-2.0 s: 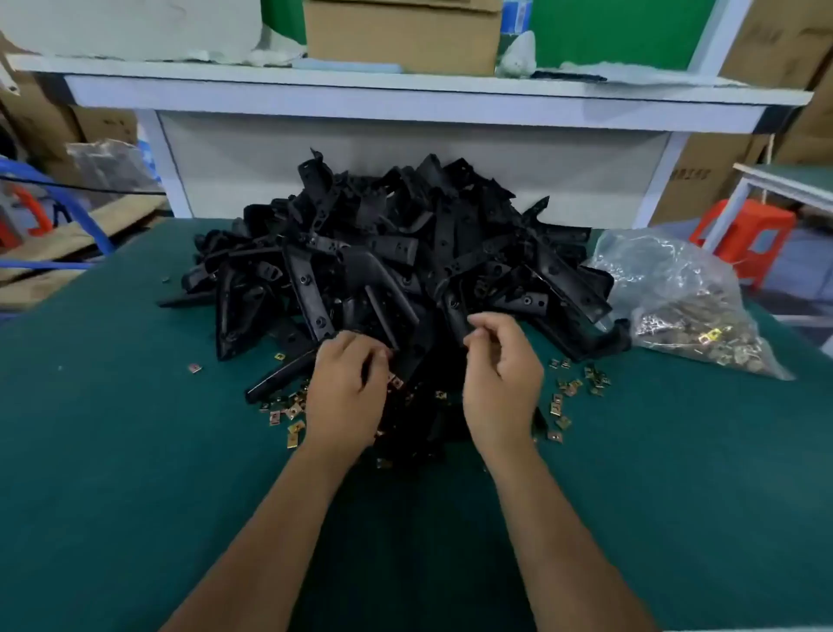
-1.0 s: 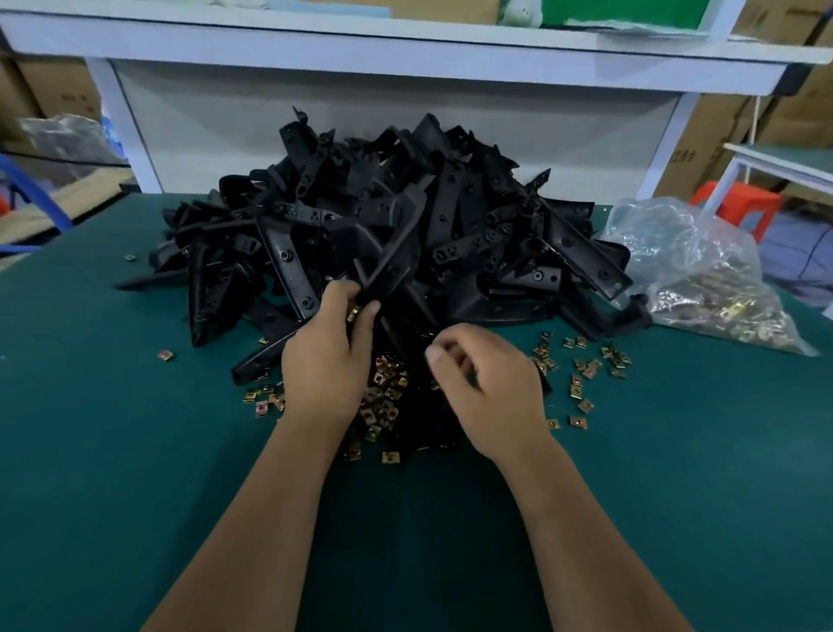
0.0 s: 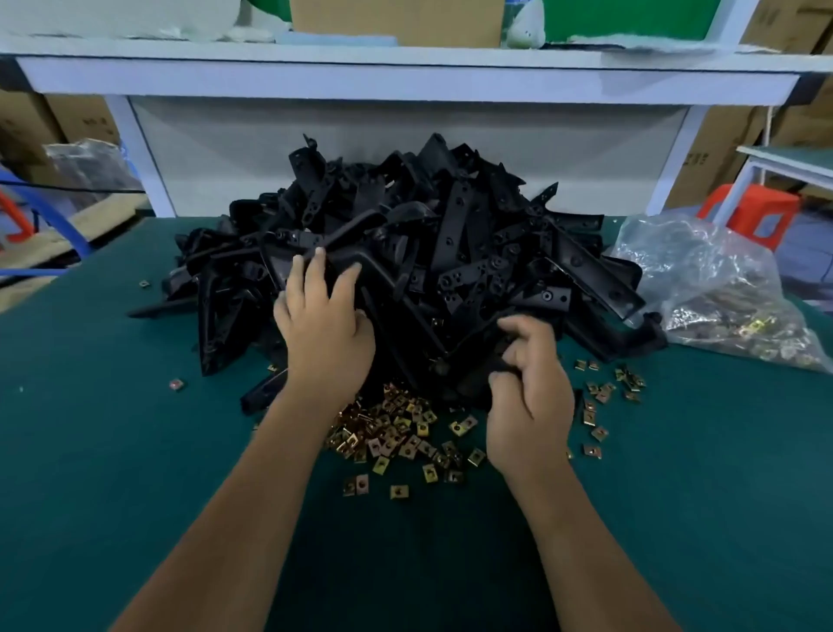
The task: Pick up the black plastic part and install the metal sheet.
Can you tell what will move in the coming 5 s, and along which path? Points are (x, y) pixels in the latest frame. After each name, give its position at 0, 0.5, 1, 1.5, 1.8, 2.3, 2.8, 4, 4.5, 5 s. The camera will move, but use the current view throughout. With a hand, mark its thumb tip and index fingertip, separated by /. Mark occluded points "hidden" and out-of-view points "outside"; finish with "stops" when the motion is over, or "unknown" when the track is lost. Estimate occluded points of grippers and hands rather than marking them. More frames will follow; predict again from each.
black plastic part: (484, 365) (434, 316) (455, 284) (346, 302) (314, 311) (336, 313) (351, 318) (378, 324) stops
brass metal clip: hidden hidden hidden hidden hidden (428, 376) (433, 347) (454, 336) (448, 339) (446, 334)
left hand: (350, 307)/(354, 262) (410, 332)/(422, 323) (409, 365)/(432, 350) (385, 334)/(392, 319) (351, 337)/(354, 319) (364, 340)/(368, 323) (401, 342)/(393, 318) (426, 359)/(420, 333) (430, 359)/(415, 327) (428, 353)/(411, 336)
right hand: (499, 366)/(496, 321) (455, 340)/(483, 304) (477, 318)/(479, 338) (444, 337)/(436, 349) (392, 422)/(407, 393) (434, 364)/(420, 369) (435, 352)/(432, 342) (456, 339)/(459, 331) (445, 344)/(458, 341) (447, 340)/(440, 346)

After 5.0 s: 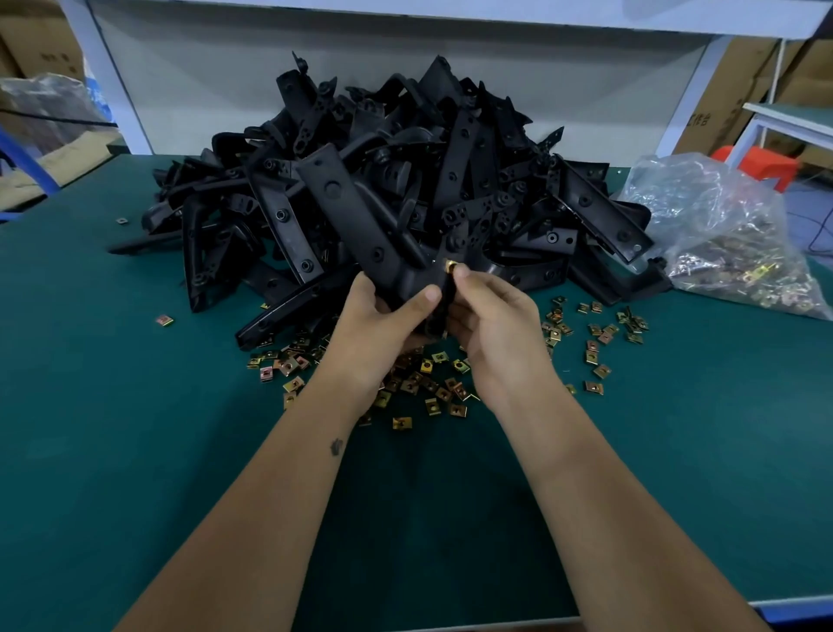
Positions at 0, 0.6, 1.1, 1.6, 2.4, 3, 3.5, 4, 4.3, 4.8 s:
black plastic part: (377, 250) (333, 253) (342, 256) (350, 257) (314, 246) (301, 257) (304, 249) (275, 252) (319, 248) (323, 249)
brass metal clip: (452, 266) (398, 238) (408, 243) (414, 243) (394, 258) (388, 258) (381, 255) (353, 246) (396, 261) (402, 274)
brass metal clip: hidden hidden hidden (437, 285) (415, 304) (422, 295) (421, 290) (411, 312) (426, 291) (428, 311)
left hand: (432, 286)/(414, 270) (387, 266)/(378, 264) (396, 272)/(388, 265) (403, 276)/(399, 263) (409, 300)/(357, 252) (413, 293)/(356, 255) (410, 292)/(370, 254) (388, 282)/(344, 252) (423, 301)/(390, 259) (423, 315)/(391, 265)
right hand: (452, 273)/(446, 278) (436, 341)/(420, 338) (442, 350)/(428, 336) (435, 295)/(435, 273) (417, 309)/(411, 301) (421, 301)/(416, 300) (421, 295)/(413, 305) (411, 316)/(415, 327) (425, 301)/(416, 312) (423, 321)/(425, 330)

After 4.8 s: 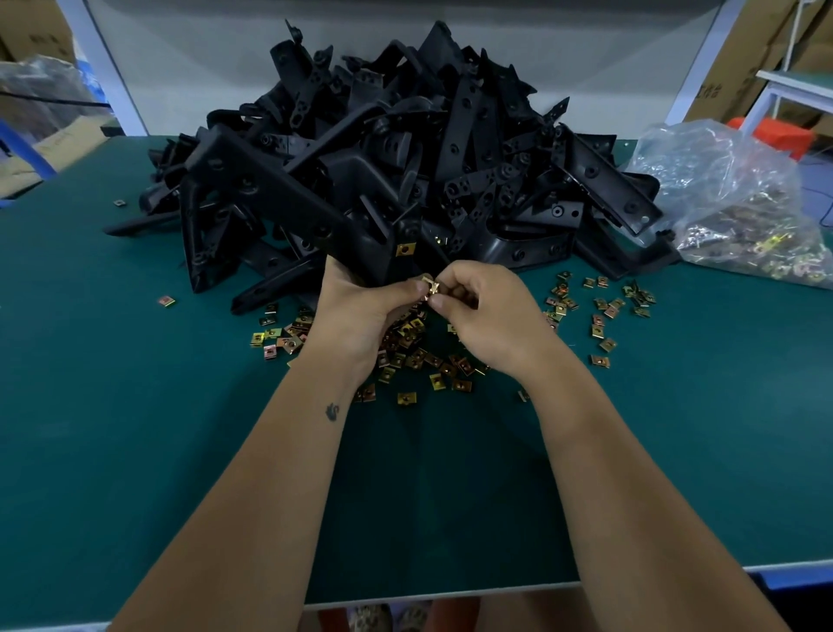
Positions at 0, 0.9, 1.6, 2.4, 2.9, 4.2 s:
black plastic part: (323, 224) (306, 225) (334, 237) (345, 230) (352, 226) (355, 225)
brass metal clip: (405, 249) (380, 216) (400, 224) (416, 218) (421, 214) (438, 203)
brass metal clip: (431, 287) (436, 260) (444, 245) (430, 264) (437, 260) (448, 248)
left hand: (426, 291)/(392, 241) (413, 249)/(394, 240) (422, 259)/(409, 262) (407, 261)/(432, 259) (414, 262)/(440, 260) (423, 259)/(428, 244)
right hand: (426, 297)/(429, 305) (441, 264)/(432, 261) (453, 257)/(451, 243) (436, 274)/(433, 257) (443, 267)/(438, 254) (431, 252)/(432, 261)

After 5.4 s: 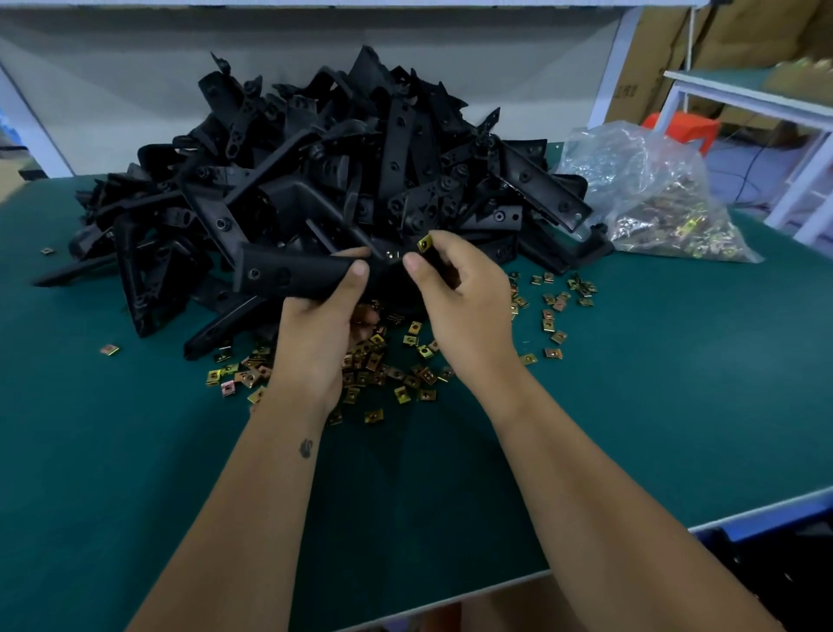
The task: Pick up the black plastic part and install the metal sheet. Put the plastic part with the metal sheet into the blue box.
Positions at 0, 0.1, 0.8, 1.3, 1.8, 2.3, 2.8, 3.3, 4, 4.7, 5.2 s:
black plastic part: (332, 274) (330, 274) outside outside hidden hidden hidden hidden hidden hidden hidden
black plastic part: (484, 246) (484, 246) (484, 246) (484, 246) (484, 246) (471, 239) (457, 232) (356, 216) (300, 243) (308, 241) (326, 243)
brass metal clip: (424, 242) (422, 244) outside hidden hidden hidden hidden hidden hidden hidden hidden
left hand: (358, 265)/(369, 252) (356, 266)/(367, 256) outside outside (775, 326)/outside (366, 285)/(390, 278) (355, 277)/(379, 267) (360, 238)/(384, 222) (341, 263)/(333, 244) (375, 259)/(345, 235) (391, 268)/(363, 238)
right hand: (411, 253)/(409, 248) (409, 255)/(406, 241) outside outside outside (442, 236)/(451, 212) (424, 260)/(461, 201) (360, 282)/(359, 224) (363, 327)/(362, 309) (407, 245)/(399, 243) (410, 247)/(411, 238)

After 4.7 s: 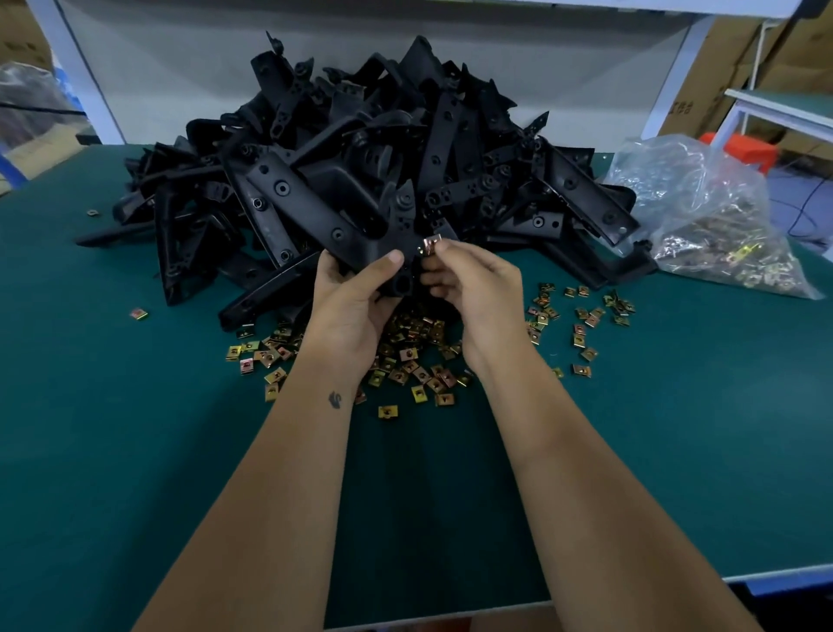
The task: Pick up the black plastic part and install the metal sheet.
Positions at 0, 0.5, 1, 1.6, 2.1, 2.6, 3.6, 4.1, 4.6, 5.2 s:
black plastic part: (338, 233) (364, 236) (357, 240) (360, 241) (357, 244) (363, 243) (363, 232) (363, 231) (361, 233) (369, 240)
left hand: (403, 258)/(376, 231) (419, 269)/(393, 236) (415, 270)/(392, 239) (416, 272)/(396, 242) (416, 274)/(395, 242) (416, 273)/(401, 236) (419, 253)/(395, 227) (418, 257)/(392, 228) (401, 246)/(389, 239) (402, 249)/(390, 243)
right hand: (437, 248)/(430, 245) (440, 250)/(442, 241) (441, 252)/(444, 237) (437, 254)/(437, 235) (436, 251)/(441, 231) (435, 251)/(439, 239) (430, 247)/(425, 242) (418, 253)/(416, 253) (511, 239)/(493, 238) (489, 298)/(517, 279)

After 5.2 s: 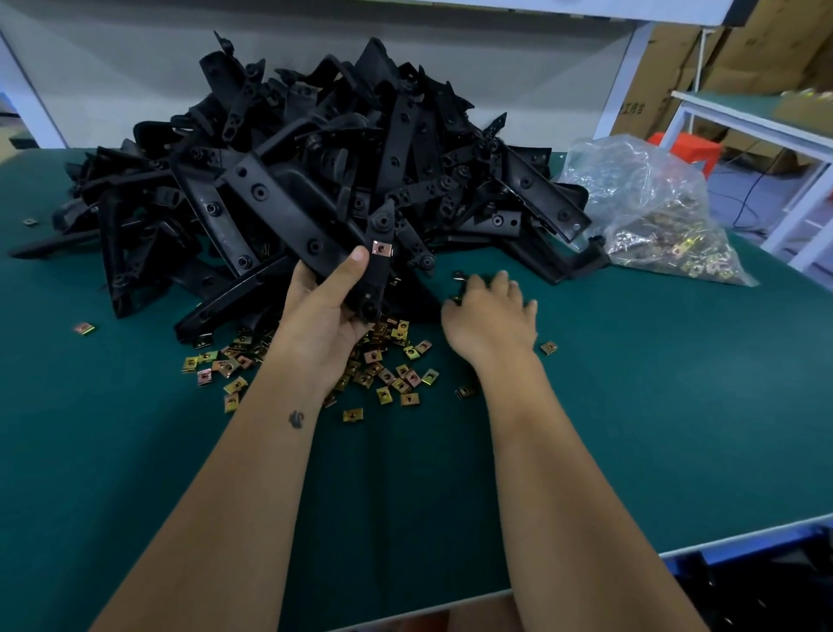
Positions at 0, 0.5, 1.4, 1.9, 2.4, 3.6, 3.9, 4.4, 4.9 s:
black plastic part: (316, 244) (310, 248) (298, 249) (301, 246) (305, 241) (311, 240) (308, 244) stops
brass metal clip: (381, 248) (373, 245) (358, 230) (362, 227) (371, 220) stops
brass metal clip: hidden hidden (417, 245) (403, 234) (391, 249) (395, 259) stops
left hand: (361, 251)/(349, 245) (356, 251)/(345, 242) (346, 249)/(335, 249) (350, 248)/(341, 238) (365, 263)/(350, 232) (379, 265)/(354, 236) (374, 267)/(354, 243) (366, 275)/(359, 250) (370, 275)/(364, 249)
right hand: (452, 297)/(480, 277) (468, 298)/(456, 291) (421, 255)/(419, 239) (403, 251)/(399, 229) (390, 257)/(389, 237) (393, 260)/(398, 249) (391, 260)/(393, 249) (366, 261)/(384, 267) (371, 257)/(388, 273)

